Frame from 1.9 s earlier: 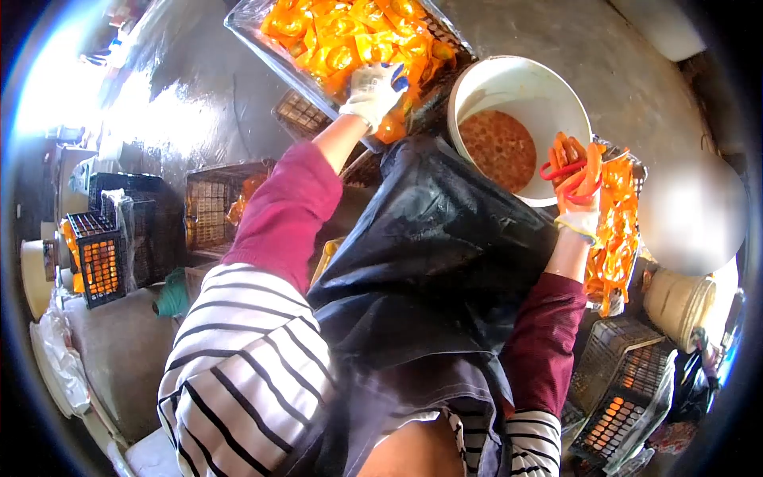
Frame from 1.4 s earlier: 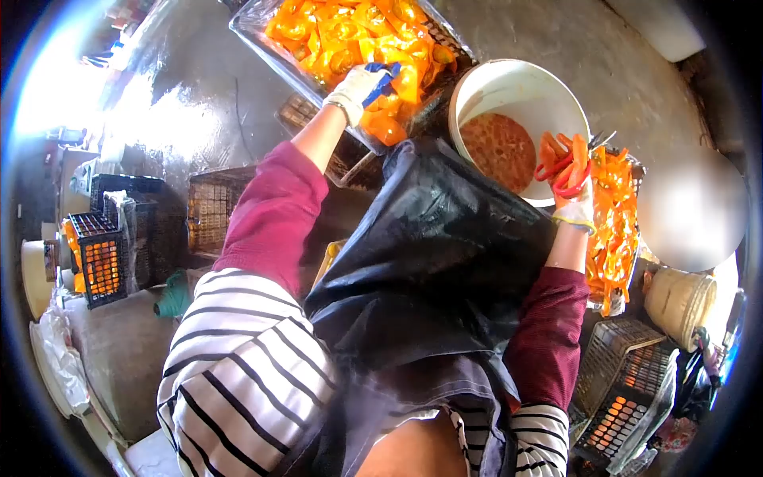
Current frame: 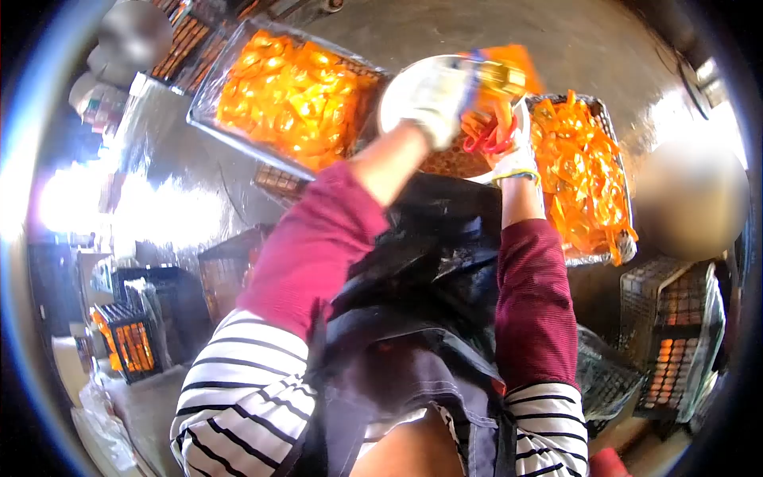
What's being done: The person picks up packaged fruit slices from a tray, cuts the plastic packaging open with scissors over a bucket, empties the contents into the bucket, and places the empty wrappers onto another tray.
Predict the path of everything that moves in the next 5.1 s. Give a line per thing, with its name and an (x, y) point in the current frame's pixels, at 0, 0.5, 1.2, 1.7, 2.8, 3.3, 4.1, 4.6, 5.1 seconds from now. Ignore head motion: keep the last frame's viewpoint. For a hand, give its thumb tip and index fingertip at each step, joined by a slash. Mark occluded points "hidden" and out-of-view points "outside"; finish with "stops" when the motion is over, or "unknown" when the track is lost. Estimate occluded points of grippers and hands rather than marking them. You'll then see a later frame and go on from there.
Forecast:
red-handled scissors: (489, 126) (495, 128) (473, 126) (478, 132) (469, 126) (457, 142) (454, 131) stops
orange plastic fruit packet: hidden hidden (310, 131) (339, 102) (416, 91) (413, 85) (426, 84) stops
left hand: (487, 77)/(481, 84) (346, 129)/(345, 116) (306, 135)/(313, 118) (320, 89)/(343, 82) (403, 76)/(414, 70) (413, 92)/(409, 78) (424, 82)/(428, 79) (429, 101)/(432, 102) (420, 93)/(426, 96)
right hand: (508, 100)/(495, 101) (489, 100)/(471, 108) (464, 110)/(452, 117) (471, 117)/(459, 119) (457, 120)/(457, 122) (443, 135)/(437, 126) (439, 123)/(441, 125) (440, 128)/(443, 123) (446, 133)/(448, 125)

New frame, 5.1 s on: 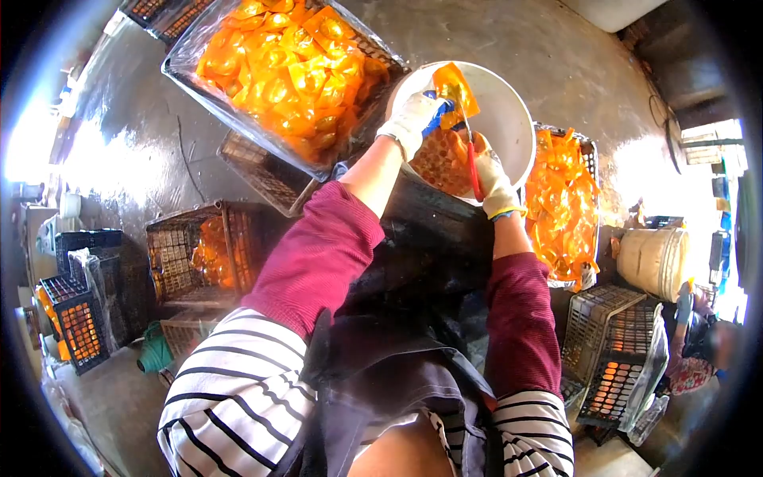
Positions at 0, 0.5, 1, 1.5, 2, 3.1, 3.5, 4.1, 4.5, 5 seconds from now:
red-handled scissors: (470, 145) (474, 143) (474, 144) (479, 146) (478, 149) (533, 150) (530, 152) (516, 142) (495, 143) (486, 138)
orange plastic fruit packet: (455, 92) (463, 97) (464, 105) (466, 104) (465, 107) hidden hidden hidden hidden hidden
orange plastic fruit packet: hidden hidden hidden hidden hidden hidden hidden (373, 68) (374, 63) (480, 115)
left hand: (447, 101)/(448, 104) (455, 111)/(448, 116) (447, 111)/(442, 110) (457, 100)/(457, 102) (454, 104)/(451, 99) (366, 89)/(359, 85) (352, 71)/(350, 73) (370, 76)/(359, 76) (358, 53)/(363, 63) (473, 110)/(474, 107)
right hand: (458, 147)/(460, 138) (472, 143)/(468, 132) (468, 146)/(464, 139) (468, 139)/(462, 141) (469, 145)/(461, 144) (551, 132)/(535, 119) (541, 130)/(519, 121) (522, 117)/(501, 116) (490, 131)/(472, 125) (470, 133)/(468, 127)

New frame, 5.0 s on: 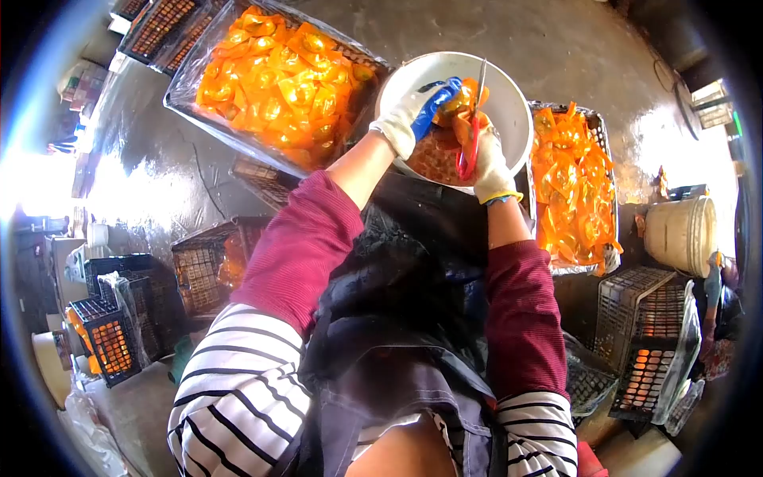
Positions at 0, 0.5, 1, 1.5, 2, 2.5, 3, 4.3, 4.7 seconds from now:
red-handled scissors: (475, 123) (464, 135) (467, 133) (474, 128) (472, 131) (466, 140) (467, 134) (465, 136) (473, 134)
orange plastic fruit packet: (461, 100) (419, 77) (430, 83) (447, 85) (446, 89) (449, 104) (453, 96) (447, 91) (452, 83)
left hand: (452, 96)/(455, 93) (404, 63)/(409, 71) (400, 60)/(418, 65) (430, 89)/(434, 83) (428, 86)/(435, 88) (426, 95)/(419, 98) (439, 80)/(448, 85) (432, 86)/(440, 92) (433, 90)/(428, 76)
right hand: (457, 120)/(455, 115) (453, 135)/(453, 129) (451, 128)/(452, 123) (460, 128)/(462, 125) (461, 133)/(461, 133) (466, 141)/(474, 127) (454, 130)/(452, 133) (460, 130)/(452, 122) (464, 124)/(462, 122)

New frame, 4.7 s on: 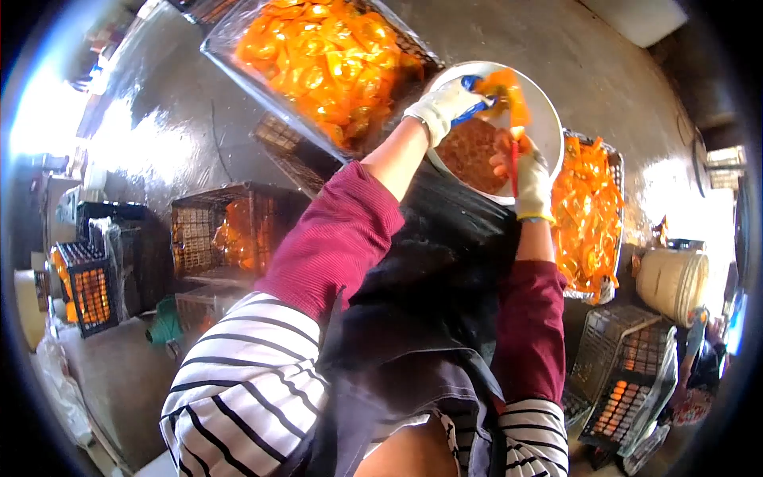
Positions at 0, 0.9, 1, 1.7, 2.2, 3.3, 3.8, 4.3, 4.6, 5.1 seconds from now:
red-handled scissors: (514, 148) (559, 147) (558, 146) (536, 144) (539, 136) (513, 138) (504, 140) stops
orange plastic fruit packet: hidden hidden hidden (514, 117) (494, 98) (503, 92) (494, 96) stops
left hand: (485, 97)/(481, 82) (412, 66)/(409, 65) (412, 64)/(407, 66) (515, 104)/(514, 101) (495, 83)/(491, 84) (484, 101)/(485, 99) (474, 88)/(466, 79) (474, 78)/(471, 76) (485, 95)/(480, 102) (483, 94)/(482, 97)
right hand: (508, 137)/(504, 134) (575, 131)/(556, 118) (575, 129)/(553, 116) (527, 131)/(525, 122) (539, 129)/(532, 120) (498, 130)/(501, 127) (494, 141)/(495, 138) stops

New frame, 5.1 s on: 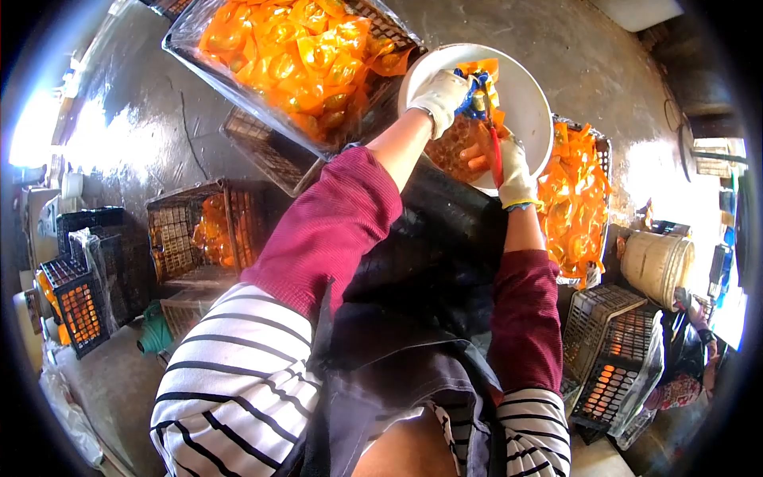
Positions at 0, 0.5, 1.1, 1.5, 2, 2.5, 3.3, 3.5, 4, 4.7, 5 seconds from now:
red-handled scissors: (492, 132) (541, 163) (555, 136) (547, 139) (535, 152) (521, 139) (487, 139) (487, 134) (492, 134) (494, 136) (498, 134)
orange plastic fruit packet: (482, 86) (595, 113) hidden hidden hidden hidden hidden hidden hidden hidden hidden
orange plastic fruit packet: hidden hidden hidden (357, 31) (391, 31) (390, 43) (474, 74) (480, 82) (478, 83) (481, 94) (479, 88)
left hand: (469, 79)/(468, 81) (547, 86)/(548, 92) (400, 48)/(384, 33) (339, 19)/(355, 16) (418, 36)/(397, 20) (404, 59)/(401, 52) (460, 50)/(477, 48) (469, 60)/(476, 59) (481, 89)/(480, 93) (478, 103)/(467, 99) (468, 86)/(468, 92)
right hand: (478, 128)/(479, 122) (563, 129)/(539, 120) (578, 120)/(562, 103) (563, 118)/(554, 109) (552, 129)/(528, 118) (519, 124)/(501, 115) (472, 136)/(472, 125) (472, 132)/(470, 122) (481, 129)/(478, 122) (484, 125)/(479, 127) (480, 122)/(475, 128)

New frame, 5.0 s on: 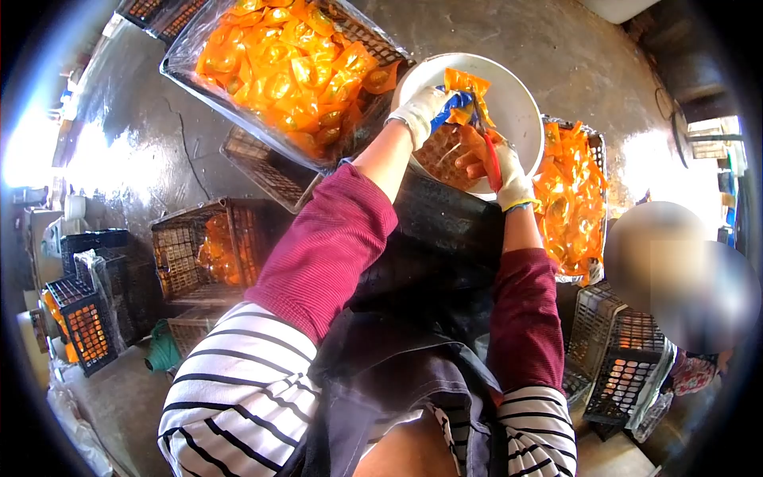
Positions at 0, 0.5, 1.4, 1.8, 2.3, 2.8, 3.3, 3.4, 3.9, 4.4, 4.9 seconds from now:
red-handled scissors: (488, 140) (490, 143) (547, 154) (533, 133) (522, 148) (506, 131) (497, 139) (500, 135) (491, 133) (484, 135) (484, 134)
orange plastic fruit packet: (380, 79) (380, 79) (380, 79) (385, 68) (356, 69) (494, 89) (427, 42) (379, 17) (387, 41) (401, 58) (427, 58)
orange plastic fruit packet: hidden hidden hidden hidden hidden hidden (449, 124) (413, 92) hidden hidden hidden
left hand: (456, 95)/(457, 100) (451, 92)/(452, 97) (365, 92)/(367, 58) (386, 76)/(378, 66) (328, 54)/(346, 47) (479, 64)/(492, 68) (439, 42)/(445, 51) (402, 17)/(394, 18) (397, 50)/(392, 54) (409, 67)/(402, 59) (411, 36)/(431, 30)
right hand: (469, 129)/(465, 135) (472, 136)/(466, 135) (571, 136)/(544, 117) (553, 113)/(526, 103) (523, 127)/(500, 120) (508, 121)/(489, 111) (503, 121)/(488, 116) (494, 119)/(484, 114) (486, 121)/(476, 119) (475, 131)/(469, 127) (468, 135)/(470, 122)

